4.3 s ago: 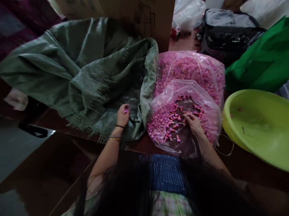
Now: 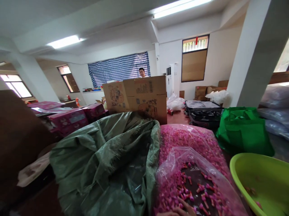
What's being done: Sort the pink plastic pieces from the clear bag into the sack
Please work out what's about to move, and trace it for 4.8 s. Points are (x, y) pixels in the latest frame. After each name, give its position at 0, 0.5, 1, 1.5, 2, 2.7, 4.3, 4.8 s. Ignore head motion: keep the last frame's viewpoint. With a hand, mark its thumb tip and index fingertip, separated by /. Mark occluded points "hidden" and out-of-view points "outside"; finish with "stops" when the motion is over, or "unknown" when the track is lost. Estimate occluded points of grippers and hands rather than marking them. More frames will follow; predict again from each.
small clear plastic caps: hidden hidden hidden hidden (140, 167) (141, 160) (171, 200) (165, 207)

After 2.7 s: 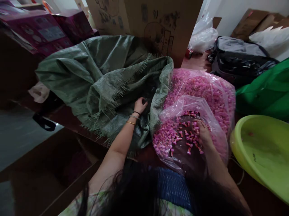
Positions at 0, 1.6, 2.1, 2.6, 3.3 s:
small clear plastic caps: (144, 101) (173, 136) (165, 137) (168, 134) (165, 129)
left hand: (146, 103)/(146, 100) (178, 135)/(177, 136) (172, 142)/(170, 139) (175, 134)/(174, 133) (171, 127)/(172, 126)

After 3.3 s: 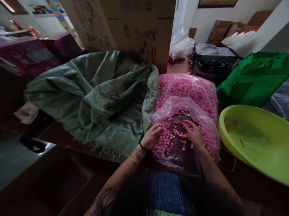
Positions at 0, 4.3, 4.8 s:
pink plastic pieces with clear caps: hidden (122, 99) (125, 105)
left hand: (161, 127)/(163, 125) (120, 97)/(125, 98) (126, 103)/(129, 102)

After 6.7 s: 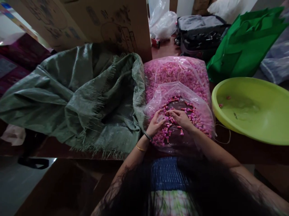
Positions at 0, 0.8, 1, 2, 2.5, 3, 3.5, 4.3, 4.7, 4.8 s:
pink plastic pieces with clear caps: (161, 117) (165, 122) (166, 123) (160, 116) (159, 117) (157, 122) (162, 122) (139, 126) hidden hidden
left hand: (167, 120)/(164, 111) (172, 126)/(172, 125) (171, 126)/(171, 126) (158, 111)/(163, 113) (161, 111)/(164, 113) (164, 123)/(162, 121) (169, 127)/(165, 124) (147, 130)/(143, 129) unknown
right hand: (166, 116)/(164, 117) (167, 117)/(161, 114) (167, 120)/(163, 113) (173, 117)/(173, 114) (171, 121)/(168, 118) (179, 114)/(177, 112) (173, 115)/(173, 115) (168, 121)/(164, 120) (169, 120)/(165, 119) (170, 121)/(166, 120)

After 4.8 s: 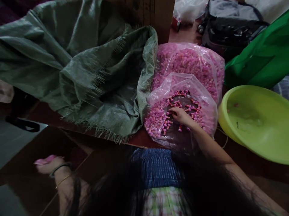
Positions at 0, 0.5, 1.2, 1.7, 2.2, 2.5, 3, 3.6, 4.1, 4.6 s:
pink plastic pieces with clear caps: hidden hidden hidden hidden (155, 118) (173, 123) (169, 118) (171, 120) (170, 119) (168, 110)
right hand: (171, 114)/(167, 112) (217, 109)/(212, 103) (177, 122)/(174, 119) (186, 118)/(184, 115) (180, 126)/(175, 125) (178, 126)/(172, 121) (182, 117)/(177, 115) (177, 119)/(173, 117) (176, 123)/(170, 119) (168, 119)/(168, 114)

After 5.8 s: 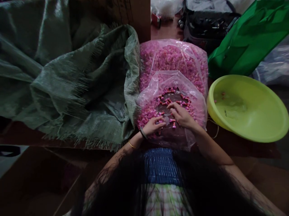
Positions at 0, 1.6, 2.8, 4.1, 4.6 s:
pink plastic pieces with clear caps: hidden hidden (155, 116) (151, 110) (158, 116)
small pink plastic piece: hidden hidden (174, 114) (173, 118) (184, 112)
left hand: (167, 125)/(166, 125) (91, 129)/(85, 118) (162, 119)/(161, 115) (158, 110)/(159, 109) (164, 118)/(164, 116)
right hand: (169, 110)/(165, 110) (182, 106)/(181, 105) (169, 116)/(167, 114) (165, 118)/(161, 113) (174, 111)/(173, 109)

